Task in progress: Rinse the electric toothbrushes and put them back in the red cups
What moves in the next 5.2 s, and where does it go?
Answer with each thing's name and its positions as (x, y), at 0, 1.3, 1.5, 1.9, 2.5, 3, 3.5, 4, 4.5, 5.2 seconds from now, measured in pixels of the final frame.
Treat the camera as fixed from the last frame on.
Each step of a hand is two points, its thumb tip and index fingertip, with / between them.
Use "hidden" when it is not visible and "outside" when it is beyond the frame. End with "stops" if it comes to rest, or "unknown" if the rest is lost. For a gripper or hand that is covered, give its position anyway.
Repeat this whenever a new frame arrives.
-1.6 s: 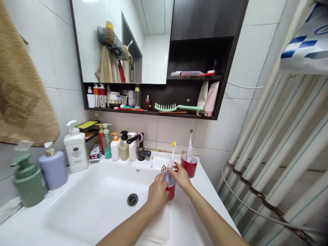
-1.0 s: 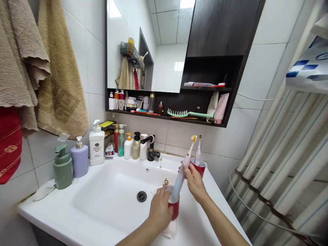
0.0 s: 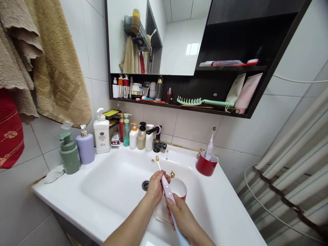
red cup with gold ornament: (178, 191) (178, 191) (178, 191) (178, 191) (178, 191) (178, 191) (178, 191) (178, 191) (178, 191) (178, 201)
pink and blue electric toothbrush: (173, 210) hidden hidden hidden (170, 199) (171, 197) (173, 196) (174, 196) (174, 195) (187, 172)
yellow-bristled toothbrush head: (159, 165) (174, 152) (172, 155) stops
white toothbrush head with beige bristles: (167, 154) hidden hidden (170, 151) (161, 162) (162, 160) (165, 159) (166, 159) (168, 159) (197, 140)
left hand: (164, 171)/(164, 173) (175, 157)/(175, 156) (173, 155)/(173, 155) (170, 157)/(170, 157) (165, 165)/(163, 167) (167, 165)/(164, 168) (170, 166)/(167, 171) (172, 167)/(169, 172) (174, 168)/(172, 174) (176, 195)/(177, 186)

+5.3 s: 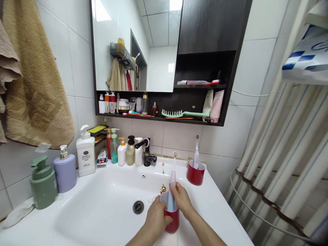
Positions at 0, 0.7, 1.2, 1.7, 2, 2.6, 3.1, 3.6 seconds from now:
red cup with gold ornament: (171, 217) (177, 172) (176, 168) stops
red cup with gold ornament: (195, 174) (195, 174) (195, 174) (195, 174) (195, 174) (194, 173) (191, 191) (166, 211)
pink and blue electric toothbrush: (172, 189) (176, 166) (178, 155) stops
pink and blue electric toothbrush with cartoon print: (196, 159) (196, 159) (196, 159) (196, 159) (196, 159) (196, 159) (193, 173) (163, 192)
white toothbrush head with beige bristles: (175, 161) (178, 146) (179, 138) stops
white toothbrush head with grey bristles: (197, 141) (197, 141) (197, 141) (197, 141) (197, 141) (197, 141) (195, 148) (161, 163)
left hand: (168, 221)/(169, 215) (176, 170)/(176, 167) (173, 166)/(171, 155) (184, 162)/(170, 140) (162, 143)/(174, 162) (157, 193)/(160, 215) (162, 189)/(162, 193) (164, 183)/(164, 179)

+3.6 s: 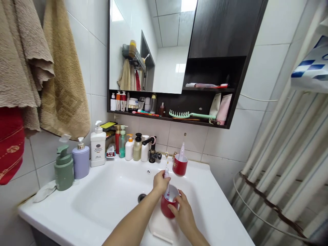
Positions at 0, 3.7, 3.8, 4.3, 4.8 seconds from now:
red cup with gold ornament: (170, 203) (170, 193) stops
pink and blue electric toothbrush with cartoon print: (167, 186) (174, 186) (174, 187) (163, 199) (163, 198)
white toothbrush head with grey bristles: (167, 160) hidden hidden (159, 164) (159, 164)
left hand: (169, 178)/(170, 174) (168, 164)/(166, 164) (165, 166)/(164, 164) (150, 170)/(150, 171) (151, 168)/(152, 169)
right hand: (172, 204)/(172, 205) (176, 190)/(170, 188) (177, 191)/(171, 190) (165, 204)/(161, 203) unknown

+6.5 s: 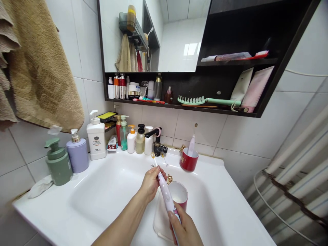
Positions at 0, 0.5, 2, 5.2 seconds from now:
red cup with gold ornament: (189, 160) (189, 160) (192, 162) (175, 199)
red cup with gold ornament: (178, 197) (177, 205) (210, 169) (211, 168)
pink and blue electric toothbrush: (191, 147) (191, 147) (191, 147) (179, 193)
pink and blue electric toothbrush with cartoon print: (169, 202) (185, 172) (211, 152) (211, 152)
yellow-bristled toothbrush head: (155, 161) (204, 138) (213, 134) (213, 134)
white toothbrush head with beige bristles: (195, 129) (195, 129) (195, 129) (174, 162)
left hand: (161, 166)/(162, 172) (172, 192)/(173, 190) (190, 165)/(193, 162) (174, 161)/(174, 168)
right hand: (168, 209)/(165, 200) (184, 171)/(181, 174) (212, 155)/(212, 155) (181, 201)/(176, 187)

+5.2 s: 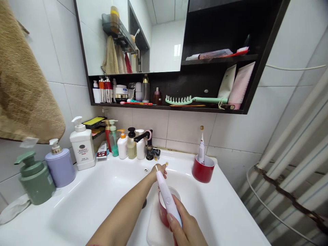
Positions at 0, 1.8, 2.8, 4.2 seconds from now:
pink and blue electric toothbrush: (169, 201) (169, 199) (162, 212) (161, 213)
white toothbrush head with grey bristles: hidden (157, 162) (148, 166) (145, 166)
left hand: (166, 165)/(166, 172) (156, 168)/(156, 171) (148, 168)/(152, 172) (149, 166)/(152, 174)
right hand: (169, 212)/(166, 194) (169, 213)/(167, 195) (160, 218)/(158, 206) (159, 220)/(158, 207)

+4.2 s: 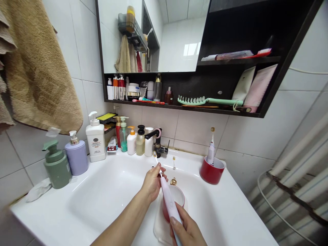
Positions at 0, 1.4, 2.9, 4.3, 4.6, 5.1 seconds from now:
red cup with gold ornament: (175, 203) (175, 203) (192, 164) stops
red cup with gold ornament: (212, 171) (212, 171) (212, 171) (212, 171) (212, 172) (195, 201)
pink and blue electric toothbrush: (172, 208) (176, 213) (191, 148) stops
pink and blue electric toothbrush with cartoon print: (211, 154) (211, 154) (211, 154) (211, 154) (211, 154) (208, 189)
yellow-bristled toothbrush head: (213, 135) (213, 135) (213, 135) (213, 135) (213, 135) (225, 166)
white toothbrush head with grey bristles: (157, 162) (165, 159) (194, 129) stops
left hand: (161, 163)/(163, 170) (170, 168)/(173, 177) (192, 163)/(189, 157) (180, 165)/(190, 191) (168, 185)/(173, 205) (176, 196)/(175, 194)
right hand: (172, 213)/(168, 202) (176, 201)/(172, 216) (189, 146)/(189, 144) (213, 160)/(213, 175) (213, 169)/(216, 170) (201, 209)/(200, 208)

